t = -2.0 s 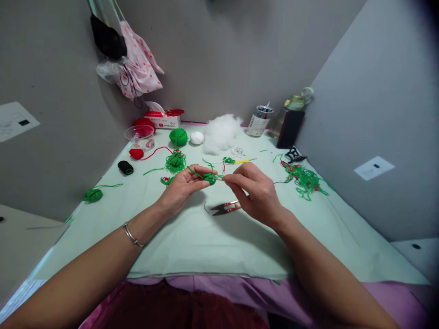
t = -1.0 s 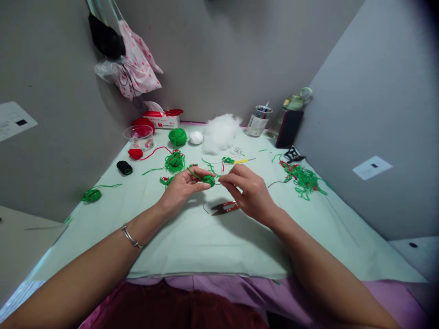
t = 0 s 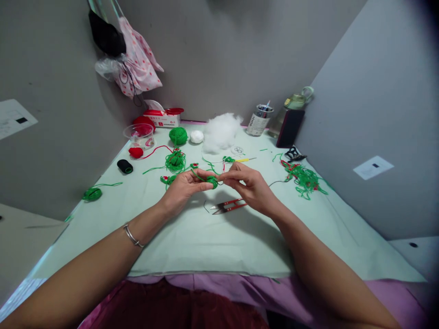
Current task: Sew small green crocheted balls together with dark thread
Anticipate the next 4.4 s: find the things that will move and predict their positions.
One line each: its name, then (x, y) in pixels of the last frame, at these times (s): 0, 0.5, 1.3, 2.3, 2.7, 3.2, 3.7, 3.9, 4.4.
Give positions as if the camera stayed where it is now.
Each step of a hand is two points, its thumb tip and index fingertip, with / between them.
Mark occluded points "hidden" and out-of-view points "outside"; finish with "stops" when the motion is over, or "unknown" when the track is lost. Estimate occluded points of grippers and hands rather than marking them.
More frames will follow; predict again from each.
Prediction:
small green crocheted ball: (212, 183) (213, 185) (212, 183) (210, 189) (205, 181) (205, 177) (214, 189) (212, 187) (211, 179)
orange thread snips: (228, 207) (228, 207) (228, 207) (228, 207) (227, 208) (230, 208) (240, 175) (239, 179) (249, 174)
left hand: (215, 185)/(215, 176) (217, 188)/(217, 180) (217, 185)/(214, 181) (214, 180)/(215, 178) (207, 174)/(214, 174) (209, 178)/(211, 165) (217, 193)/(222, 173) (217, 190)/(219, 174) (203, 170)/(200, 182)
right hand: (227, 179)/(217, 181) (221, 181)/(220, 185) (220, 181)/(216, 182) (231, 173)/(233, 174) (230, 207)/(227, 206) (233, 214)/(231, 209) (223, 187)/(218, 184) (220, 188)/(221, 194) (228, 174)/(227, 181)

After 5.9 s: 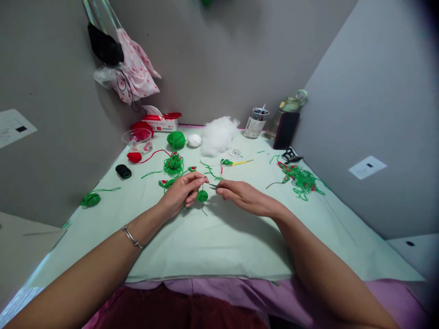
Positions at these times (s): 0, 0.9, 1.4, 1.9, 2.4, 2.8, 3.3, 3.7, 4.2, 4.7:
small green crocheted ball: (202, 196) (201, 205) (201, 203) (201, 207) (201, 212) (192, 205) stops
orange thread snips: (219, 189) (212, 200) (211, 200) (211, 202) (211, 206) (231, 210) stops
sewing needle: hidden (205, 193) (205, 193) (206, 194) (206, 195) (204, 193) (212, 189) stops
left hand: (207, 179)/(208, 182) (211, 184)/(211, 186) (212, 184)/(211, 188) (213, 185)/(212, 190) (213, 184)/(211, 189) (210, 181)/(209, 187) (215, 189)/(214, 194) (213, 186)/(213, 180) (214, 187)/(209, 190) (211, 184)/(209, 186)
right hand: (217, 189)/(220, 196) (209, 201)/(215, 211) (209, 201)/(214, 210) (209, 204)/(213, 211) (209, 209)/(219, 216) (217, 199)/(218, 202) (214, 183)/(214, 184) (218, 179)/(219, 165) (219, 178)/(221, 173) (213, 188)/(217, 189)

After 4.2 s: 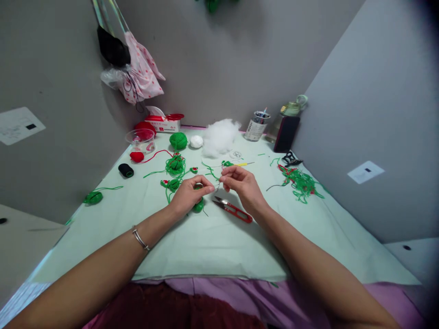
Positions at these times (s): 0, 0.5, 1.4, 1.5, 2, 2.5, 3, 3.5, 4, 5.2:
small green crocheted ball: (198, 207) (198, 207) (198, 207) (198, 207) (198, 207) (198, 207) (173, 202) (199, 186) stops
black thread spool: (126, 170) (126, 170) (126, 170) (126, 170) (126, 170) (126, 170) (126, 170) (126, 170) (126, 170) (232, 162)
sewing needle: (216, 188) (214, 187) (211, 189) (212, 187) (230, 183) (248, 180) (264, 176) (258, 176) hidden (240, 184)
left hand: (216, 188)/(211, 190) (214, 185)/(211, 187) (212, 181)/(210, 183) (212, 179)/(209, 182) (217, 185)/(215, 181) (182, 180)/(183, 170) (174, 209)/(180, 205) (199, 187)/(205, 178) (128, 166)/(133, 160) (211, 164)/(214, 171)
right hand: (221, 179)/(224, 175) (216, 189)/(219, 190) (272, 159)/(273, 162) (271, 160)/(272, 163) (232, 177)/(234, 179) (286, 174)/(287, 176) (263, 172)/(267, 174) (265, 160)/(272, 161) (282, 157)/(280, 160) (240, 160)/(235, 159)

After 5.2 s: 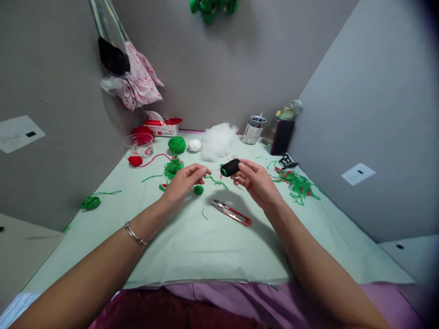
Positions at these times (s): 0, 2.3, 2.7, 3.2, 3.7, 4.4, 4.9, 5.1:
orange thread snips: (232, 213) (232, 213) (232, 213) (232, 213) (232, 213) (232, 213) (231, 211) (240, 210)
black thread spool: (230, 167) (153, 213) (154, 215) (84, 198) (134, 197) (100, 195) (153, 195) (148, 194)
long dark thread: hidden (260, 216) (266, 216) (261, 215) (256, 214) (217, 232) (211, 225) (209, 223)
left hand: (210, 168)/(212, 176) (140, 205)/(124, 233) (143, 206)/(130, 237) (73, 202)/(57, 223) (120, 196)/(115, 219) (88, 195)/(82, 215) (139, 187)/(131, 214) (136, 187)/(128, 213)
right hand: (238, 165)/(233, 164) (330, 200)/(327, 199) (193, 239)/(187, 247) (350, 201)/(342, 205) unknown

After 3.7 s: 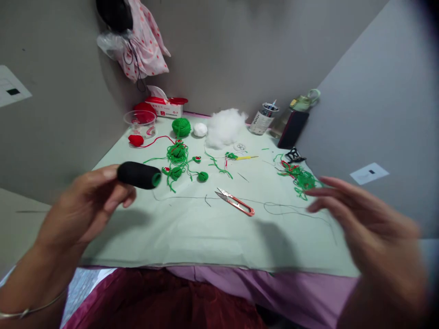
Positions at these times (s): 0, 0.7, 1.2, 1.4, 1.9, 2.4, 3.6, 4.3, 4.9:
orange thread snips: (235, 202) (235, 202) (235, 200) (245, 199) (287, 179) (220, 182) (316, 193) (256, 224) (256, 224)
black thread spool: (139, 175) (99, 170) (162, 174) (157, 172) (162, 164) (184, 165) (135, 152) (159, 152) (159, 152)
long dark thread: (264, 205) (222, 219) (215, 212) (214, 210) (216, 208) (213, 207) (218, 207) (218, 207) (239, 196)
left hand: (122, 173)/(116, 198) (84, 169)/(78, 191) (144, 165)/(134, 194) (140, 165)/(132, 192) (146, 159)/(137, 187) (172, 165)/(162, 192) (135, 153)/(134, 154) (182, 196)/(177, 201) (188, 165)/(181, 171)

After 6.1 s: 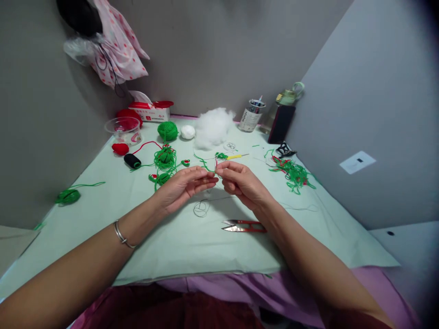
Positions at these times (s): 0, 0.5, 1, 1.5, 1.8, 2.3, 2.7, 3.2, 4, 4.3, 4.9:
long dark thread: (203, 207) (203, 206) (203, 207) (203, 207) (204, 207) (208, 204) (209, 202) (210, 201) (210, 203) (210, 201) (216, 198)
left hand: (209, 172)/(209, 175) (213, 176)/(214, 178) (214, 179)/(209, 183) (215, 181)/(209, 183) (218, 184)/(208, 186) (208, 174)/(201, 178) (199, 160)/(198, 166) (213, 178)/(210, 175) (213, 176)/(213, 179) (210, 173)/(212, 178) (214, 181)/(210, 186)
right hand: (216, 170)/(218, 173) (213, 171)/(213, 174) (211, 174)/(211, 176) (217, 176)/(217, 176) (223, 167)/(220, 162) (212, 177)/(213, 186) (219, 171)/(220, 182) (219, 171)/(220, 182) (220, 169)/(221, 181) (220, 170)/(222, 181) (234, 162)/(235, 175)

